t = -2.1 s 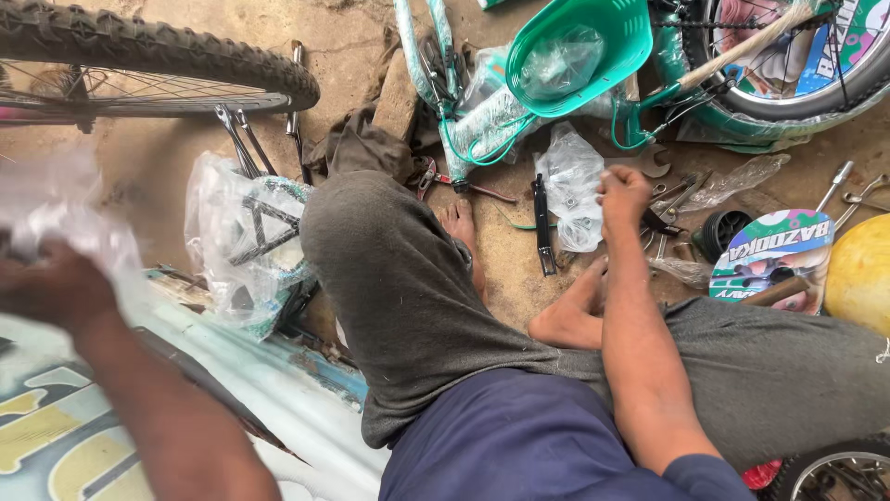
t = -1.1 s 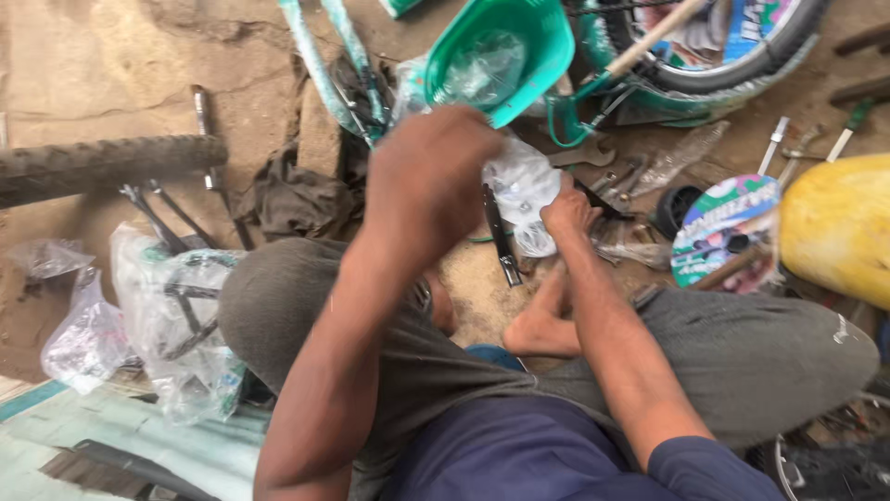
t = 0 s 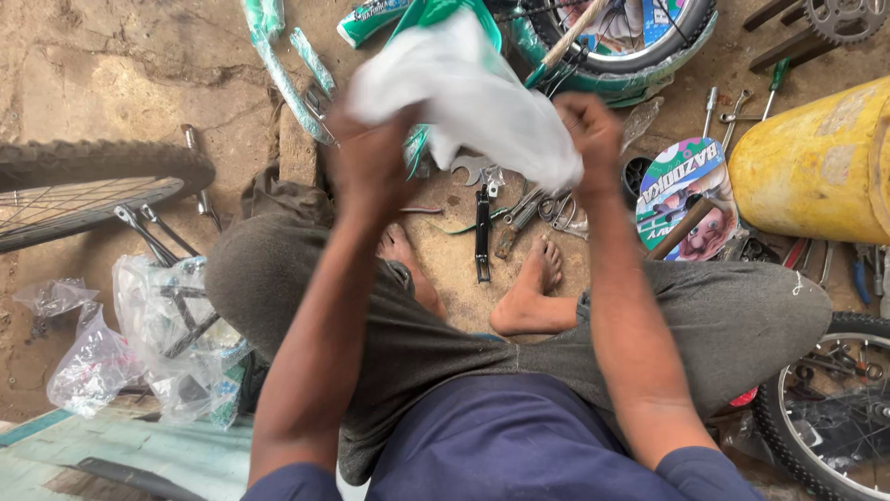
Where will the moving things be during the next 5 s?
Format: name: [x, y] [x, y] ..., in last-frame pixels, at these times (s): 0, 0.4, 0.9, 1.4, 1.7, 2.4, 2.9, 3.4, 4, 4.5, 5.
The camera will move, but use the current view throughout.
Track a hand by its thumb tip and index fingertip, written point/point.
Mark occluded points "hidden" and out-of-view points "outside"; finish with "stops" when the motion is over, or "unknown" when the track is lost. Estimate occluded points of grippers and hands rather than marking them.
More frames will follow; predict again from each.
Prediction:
white plastic bag: [466, 97] [13, 306] [25, 263] stops
small clear hardware packet: [492, 180] [492, 180] [499, 170] [509, 156] [503, 91] [548, 133] [545, 131] [542, 130] [536, 152] [535, 158] [536, 163]
left hand: [417, 118]/[410, 102] [35, 336]/[25, 338] [143, 168]/[119, 158] [468, 75]/[456, 73] [506, 102]/[498, 119] [539, 163]/[539, 125] [522, 144]/[519, 143] [534, 151]/[532, 139] [520, 169]/[520, 145] [513, 165]/[519, 141] [521, 165]/[526, 153]
right hand: [552, 125]/[551, 119] [506, 179]/[515, 178] [505, 182]/[514, 178] [518, 151]/[517, 156] [512, 132]/[509, 127] [546, 154]/[543, 144] [537, 149]/[532, 145] [536, 152]/[536, 156] [575, 136]/[531, 144] [564, 141]/[527, 152] [551, 142]/[510, 153]

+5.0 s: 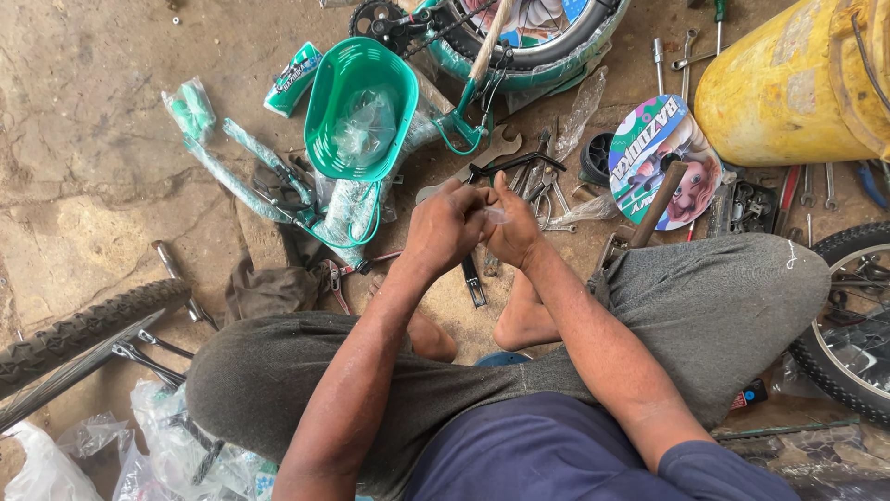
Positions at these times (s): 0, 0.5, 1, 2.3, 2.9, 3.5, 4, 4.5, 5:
black plastic training wheel: [599, 159] [599, 159] [599, 159] [434, 191] [468, 183] [458, 199] [455, 206] [459, 209] [448, 203]
teal star-shaped hub cap: hidden hidden hidden hidden [466, 191] [465, 203] [468, 209] [473, 212] [463, 202]
left hand: [480, 213]/[482, 198] [424, 219]/[426, 212] [436, 191]/[436, 179] [377, 164]/[436, 144] [372, 155]/[433, 148] [419, 188]/[448, 139] [453, 189]/[449, 156] [463, 197]/[460, 167] [447, 180]/[442, 159]
right hand: [505, 172]/[468, 194] [495, 177]/[490, 196] [517, 170]/[514, 169] [482, 193]/[477, 177] [497, 220]/[485, 166] [485, 214]/[491, 151] [467, 229]/[467, 181] [462, 239]/[476, 194] [452, 219]/[463, 178]

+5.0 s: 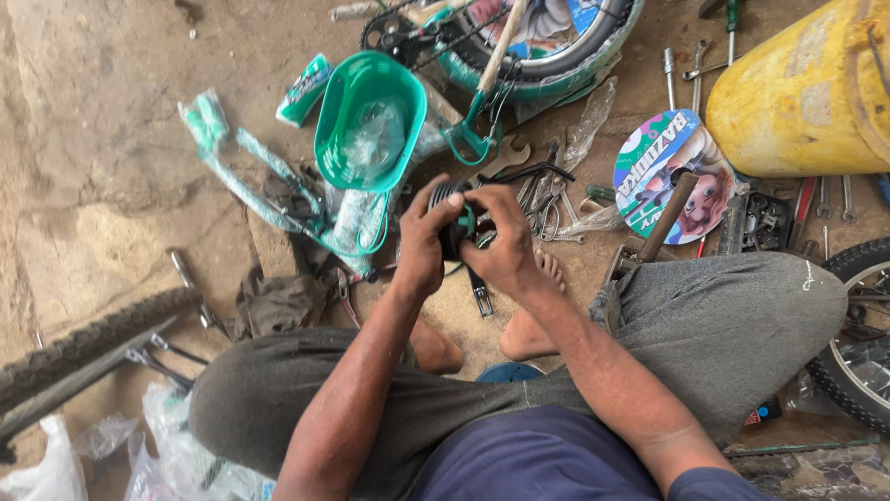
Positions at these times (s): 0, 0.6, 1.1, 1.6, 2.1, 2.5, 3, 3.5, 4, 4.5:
black plastic training wheel: [453, 218] [455, 223] [432, 198] [404, 163] [413, 161] [412, 172] [438, 179] [449, 183] [463, 184] [469, 212]
black slotted metal bracket: [480, 288] [480, 288] [480, 288] [476, 261] [491, 273] [487, 212] [486, 267] [487, 273] [492, 285] [509, 297]
left hand: [451, 199]/[447, 176] [457, 208]/[455, 183] [399, 179]/[410, 148] [347, 156]/[374, 136] [353, 153]/[382, 128] [356, 165]/[386, 137] [388, 161]/[396, 141] [397, 164]/[405, 143] [415, 170]/[419, 147] [423, 184]/[431, 157]
right hand: [457, 237]/[468, 196] [456, 252]/[468, 210] [471, 225]/[472, 216] [471, 278]/[486, 266] [476, 259]/[484, 258] [477, 224]/[476, 197] [466, 253]/[449, 228] [469, 251]/[454, 234] [476, 267]/[459, 248] [487, 281]/[468, 263]

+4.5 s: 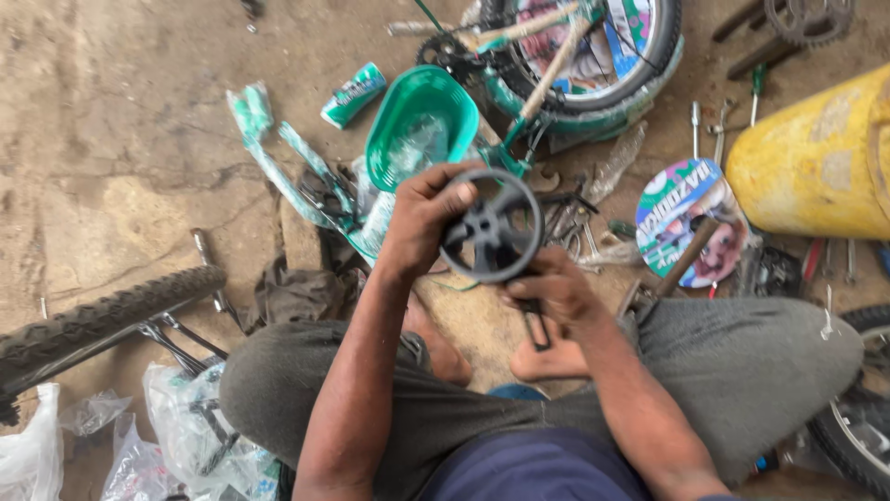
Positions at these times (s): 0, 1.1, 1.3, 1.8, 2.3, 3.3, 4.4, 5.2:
black plastic training wheel: [489, 225] [497, 194] [494, 192] [544, 219] [566, 225] [533, 239] [469, 157] [491, 173]
black slotted metal bracket: [530, 309] [496, 294] [461, 299] [501, 246] [512, 235] [499, 247] [469, 259] [445, 264]
left hand: [471, 187]/[478, 165] [491, 219]/[488, 193] [506, 226]/[488, 191] [519, 261]/[511, 204] [497, 255]/[496, 215] [484, 274]/[484, 261] [486, 206]/[490, 200] [500, 214]/[493, 192]
right hand: [513, 290]/[496, 271] [501, 268]/[490, 251] [542, 228]/[530, 221] [578, 216]/[567, 160] [628, 202]/[566, 160] [526, 261]/[530, 193] [513, 232]/[508, 223] [563, 165]/[570, 153]

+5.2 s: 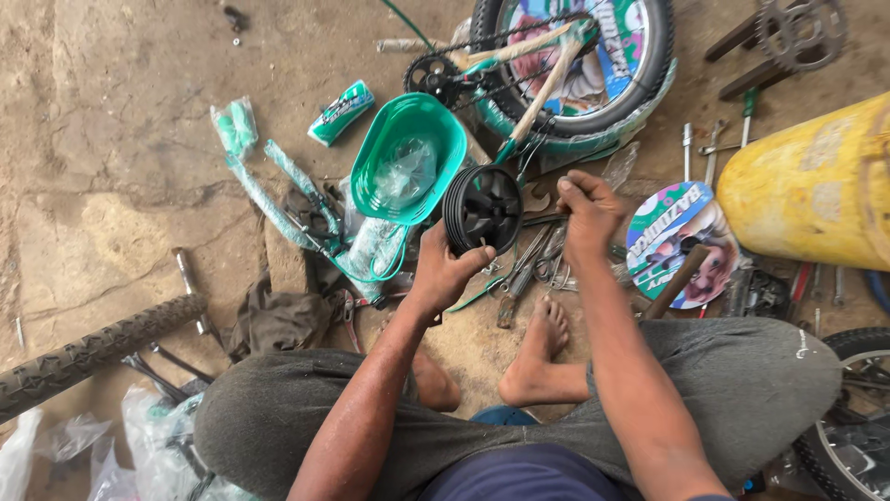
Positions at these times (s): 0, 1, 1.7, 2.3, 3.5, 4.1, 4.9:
black plastic training wheel: [483, 210] [480, 226] [507, 214] [499, 214] [539, 248] [548, 259] [572, 261]
black slotted metal bracket: [437, 309] [430, 334] [462, 321] [440, 323] [465, 354] [464, 361] hidden
small silver washer: [563, 203] [548, 222] [504, 209] [505, 212] hidden hidden hidden
small silver nut: hidden hidden hidden hidden [568, 247] [578, 248] [601, 260]
left hand: [493, 252]/[485, 228] [481, 244]/[482, 254] [435, 197]/[496, 208] [461, 225]/[493, 240] [536, 291]/[532, 265] [548, 312]/[540, 279] [550, 313]/[554, 272]
right hand: [555, 194]/[562, 182] [536, 228]/[539, 219] [494, 263]/[496, 258] [502, 251]/[507, 247] [576, 255]/[575, 244] [590, 251]/[592, 246] [613, 261]/[616, 249]

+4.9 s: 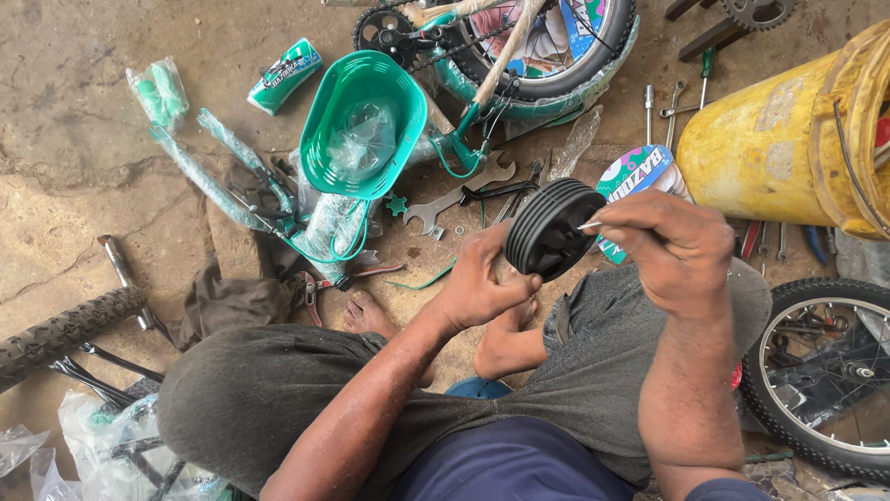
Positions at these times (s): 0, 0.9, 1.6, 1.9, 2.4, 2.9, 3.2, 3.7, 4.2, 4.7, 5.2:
black plastic training wheel: [555, 230] [527, 223] [494, 211] [495, 221] [492, 218] [470, 224] [472, 208] [460, 215] [467, 221] [464, 223] [463, 232]
black slotted metal bracket: hidden [420, 277] hidden hidden hidden hidden hidden [436, 287] [480, 291] [468, 281] [466, 278]
small silver nut: [588, 227] hidden hidden hidden [495, 220] [478, 229] [480, 210] [466, 217] [470, 223] [467, 226] hidden
left hand: [535, 283]/[537, 241] [515, 270]/[513, 236] [463, 214]/[488, 221] [454, 207]/[486, 226] [428, 205]/[468, 228] [425, 200]/[443, 235] [444, 210]/[454, 226] [451, 221]/[443, 191] [454, 227]/[429, 169] [454, 230]/[432, 174] [449, 232]/[434, 201]
right hand: [600, 227]/[603, 215] [561, 219]/[545, 209] [530, 224]/[498, 196] [528, 222]/[502, 201] [522, 203]/[519, 163] [511, 201]/[505, 184] [513, 192]/[505, 177] [488, 192]/[484, 175] [489, 186]/[483, 173] [482, 192]/[479, 174] [469, 208]/[467, 190]

